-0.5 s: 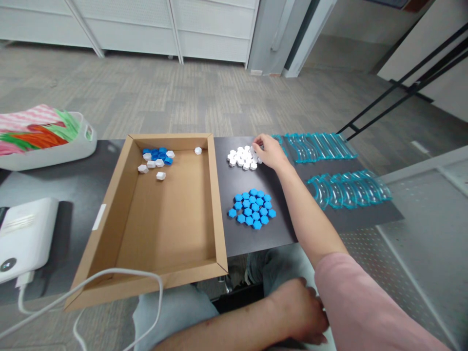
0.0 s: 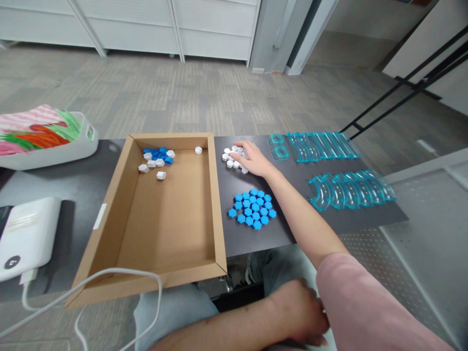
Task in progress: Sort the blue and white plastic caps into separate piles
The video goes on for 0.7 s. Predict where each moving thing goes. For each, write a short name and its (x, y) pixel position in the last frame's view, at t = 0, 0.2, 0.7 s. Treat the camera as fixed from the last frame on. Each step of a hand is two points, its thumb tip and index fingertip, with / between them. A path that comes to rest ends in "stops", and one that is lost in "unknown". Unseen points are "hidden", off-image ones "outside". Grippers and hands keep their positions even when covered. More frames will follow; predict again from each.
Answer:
right hand: (230, 155)/(231, 145) (235, 177)/(231, 145) (225, 169)/(223, 145)

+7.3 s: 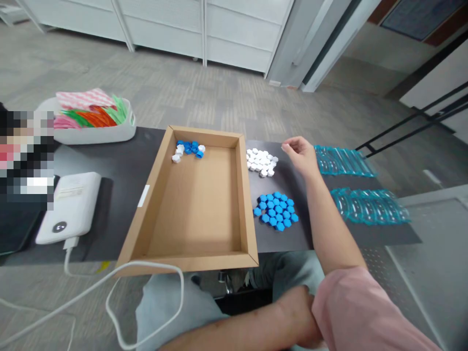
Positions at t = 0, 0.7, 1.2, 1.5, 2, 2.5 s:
white plastic cap: (284, 146) (270, 155) (272, 154) (272, 155) (270, 156) hidden
right hand: (282, 146)/(283, 146) (268, 153)/(266, 150) (270, 153)/(269, 153) (270, 153)/(270, 153) (270, 150)/(268, 149) (247, 169)/(238, 161)

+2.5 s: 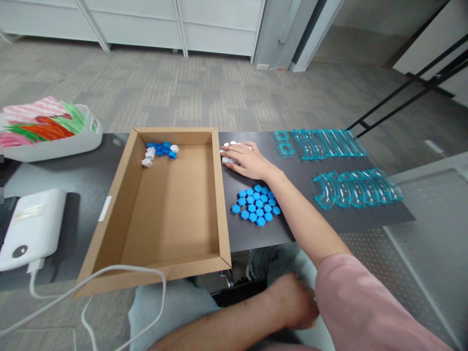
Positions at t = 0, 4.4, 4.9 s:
right hand: (227, 163)/(217, 156) (263, 139)/(260, 142) (171, 160)/(171, 156)

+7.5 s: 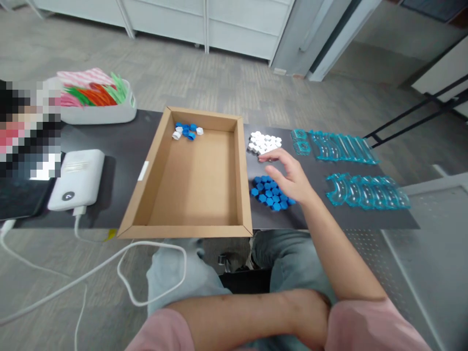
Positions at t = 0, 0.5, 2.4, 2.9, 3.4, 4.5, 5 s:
blue plastic cap: (192, 136) hidden hidden (187, 159) (288, 161) hidden hidden
blue plastic cap: (186, 132) (186, 132) (185, 133) (176, 158) stops
right hand: (263, 167)/(254, 160) (190, 136)/(191, 136) (191, 138)/(185, 132) (191, 161)/(189, 160) (287, 159)/(292, 158) (275, 180)/(265, 168) (194, 147)/(191, 138)

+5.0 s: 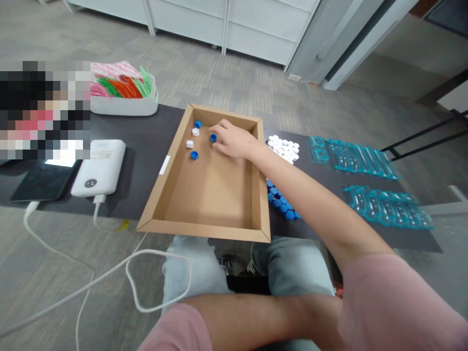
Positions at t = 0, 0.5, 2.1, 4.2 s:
white plastic cap: (218, 129) (218, 129) (218, 129) (231, 144)
blue plastic cap: (213, 138) (292, 153) (312, 199) hidden
blue plastic cap: (194, 155) (194, 155) (311, 165) hidden
left hand: (368, 338)/(366, 339) outside unknown
right hand: (211, 146)/(209, 136) (285, 154)/(280, 149) (306, 168)/(305, 164) (234, 151)/(226, 145)

